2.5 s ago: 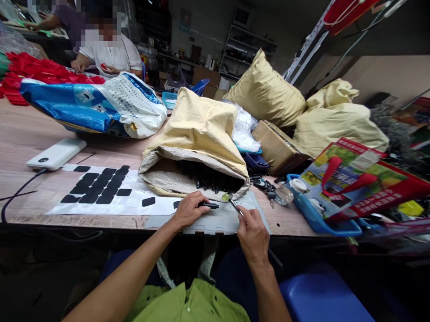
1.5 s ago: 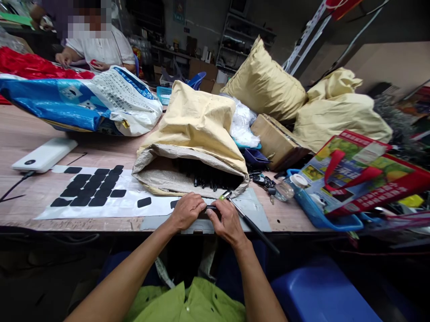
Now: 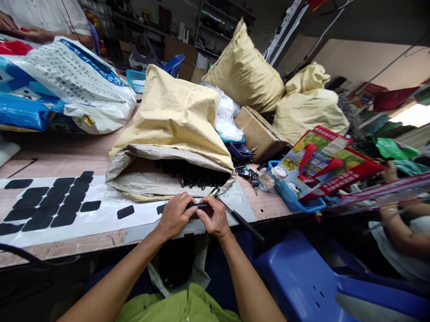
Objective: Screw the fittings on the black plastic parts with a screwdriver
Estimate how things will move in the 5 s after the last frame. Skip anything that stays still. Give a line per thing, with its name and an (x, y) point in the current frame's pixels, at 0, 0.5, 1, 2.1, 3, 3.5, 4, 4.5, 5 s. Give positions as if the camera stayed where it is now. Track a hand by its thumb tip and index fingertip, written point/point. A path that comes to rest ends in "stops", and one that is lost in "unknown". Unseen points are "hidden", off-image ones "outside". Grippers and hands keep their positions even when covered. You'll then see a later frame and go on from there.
open grey-white woven sack: (178, 268) (178, 268) (178, 268) (178, 268) (176, 271) (177, 265) (175, 257) (175, 261) (178, 264)
left hand: (196, 205)/(195, 207) (195, 205)/(195, 206) (193, 203)/(194, 204) (192, 205)/(196, 205) (165, 274)/(158, 264) (163, 263)/(158, 273) (141, 251)/(142, 266) (144, 254)/(145, 276) (172, 232)/(168, 229)
right hand: (199, 210)/(199, 206) (201, 204)/(199, 206) (202, 202)/(200, 208) (202, 203)/(202, 211) (192, 262)/(196, 267) (194, 263)/(206, 269) (207, 245)/(203, 261) (207, 254)/(206, 265) (224, 224)/(225, 225)

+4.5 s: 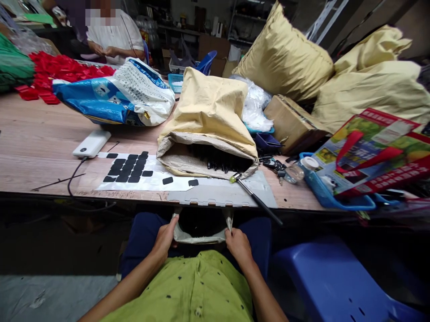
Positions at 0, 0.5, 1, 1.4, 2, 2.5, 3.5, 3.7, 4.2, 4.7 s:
small mallet with yellow tip and black handle: (257, 199) (257, 199) (256, 199) (256, 199) (247, 210) (239, 208) (265, 205) stops
left hand: (179, 214)/(179, 231) (199, 199)/(197, 198) (205, 168)/(203, 167) (214, 187)/(213, 184) (216, 189)/(215, 185) (215, 189)/(214, 186) (212, 188)/(214, 184) (212, 187)/(214, 184) stops
right hand: (227, 228)/(225, 238) (242, 202)/(245, 204) (246, 188)/(248, 184) (246, 187)/(247, 187) (237, 193)/(232, 184) (228, 192)/(222, 184) (226, 188)/(224, 177) (221, 187)/(219, 181) (218, 186)/(218, 184) (217, 188)/(217, 188)

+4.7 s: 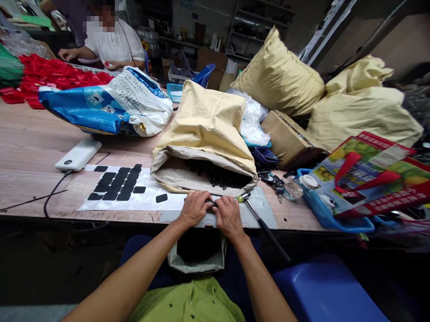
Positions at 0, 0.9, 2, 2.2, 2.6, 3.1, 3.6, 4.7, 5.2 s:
small mallet with yellow tip and black handle: (264, 226) (264, 226) (265, 227) (263, 228) (266, 227) (245, 236) (242, 234) (264, 226) (264, 226)
left hand: (210, 202)/(211, 202) (211, 209)/(213, 202) (208, 167)/(209, 166) unknown
right hand: (215, 206)/(215, 206) (216, 208)/(216, 204) (249, 220)/(247, 214) (256, 218)/(257, 211) (258, 214)/(256, 213) (239, 222)/(235, 212) (233, 220)/(228, 208) (217, 209)/(217, 202) (216, 204)/(217, 209)

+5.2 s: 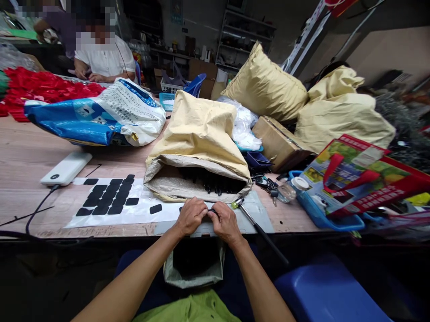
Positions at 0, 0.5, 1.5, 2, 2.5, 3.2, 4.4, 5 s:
black plastic part: (209, 212) (209, 212) (209, 211) (208, 214) (208, 215) (207, 221) hidden hidden
left hand: (208, 209)/(206, 216) (208, 208)/(204, 217) (207, 207)/(200, 218) (205, 207)/(199, 220) (205, 209)/(197, 220) (207, 218)/(201, 231) (204, 177)/(203, 176) (205, 213)/(206, 205)
right hand: (211, 211)/(212, 216) (207, 214)/(212, 216) (214, 208)/(215, 219) (210, 214)/(209, 217) (207, 218)/(209, 220) (221, 209)/(215, 213) (219, 205)/(216, 212) (240, 209)/(240, 207)

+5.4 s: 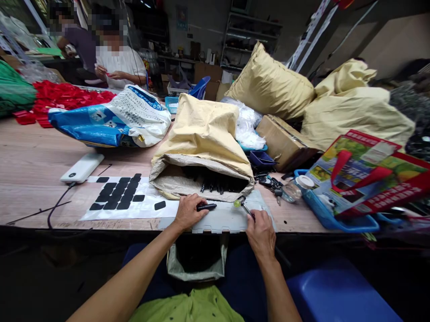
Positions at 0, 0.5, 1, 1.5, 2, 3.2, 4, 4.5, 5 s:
small mallet with yellow tip and black handle: (261, 232) (239, 233) (237, 230) (269, 226) stops
black plastic part: (206, 207) (207, 206) (206, 206) (207, 205) (208, 207) (207, 206) (207, 207) (207, 210) (215, 252)
left hand: (207, 209)/(207, 205) (208, 209)/(208, 205) (207, 209)/(208, 206) (206, 206)/(208, 204) (206, 208)/(209, 205) (204, 207)/(206, 204) (206, 209)/(209, 205) (205, 211)/(209, 210) (213, 251)/(216, 248)
right hand: (249, 214)/(248, 213) (229, 215)/(224, 209) (226, 216)/(222, 210) (229, 208)/(228, 201) (211, 208)/(213, 212) (207, 208)/(209, 207) (208, 208)/(208, 208) (210, 207)/(212, 215) (226, 198)/(220, 203)

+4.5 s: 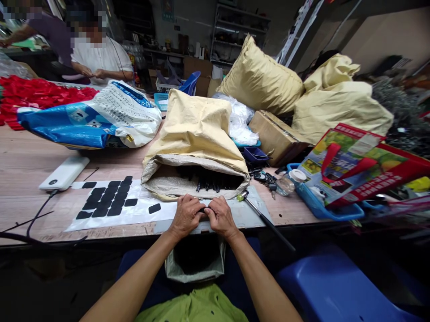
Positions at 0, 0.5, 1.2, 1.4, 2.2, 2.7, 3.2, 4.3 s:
small mallet with yellow tip and black handle: (266, 222) (266, 222) (266, 222) (266, 222) (265, 221) (247, 229) (234, 228) (262, 210)
black plastic part: (204, 210) (214, 252) hidden hidden hidden hidden hidden hidden
left hand: (202, 211)/(206, 209) (213, 251)/(215, 248) (207, 193)/(203, 198) (200, 183)/(197, 185) (205, 208)/(204, 204) (205, 209)/(204, 204) (205, 209)/(205, 204) (201, 201)/(199, 211)
right hand: (207, 207)/(209, 215) (223, 197)/(217, 202) (219, 198)/(215, 204) (219, 198)/(215, 204) (247, 200)/(251, 196) (236, 210)/(232, 209) (220, 211)/(215, 202) (248, 203)/(243, 199)

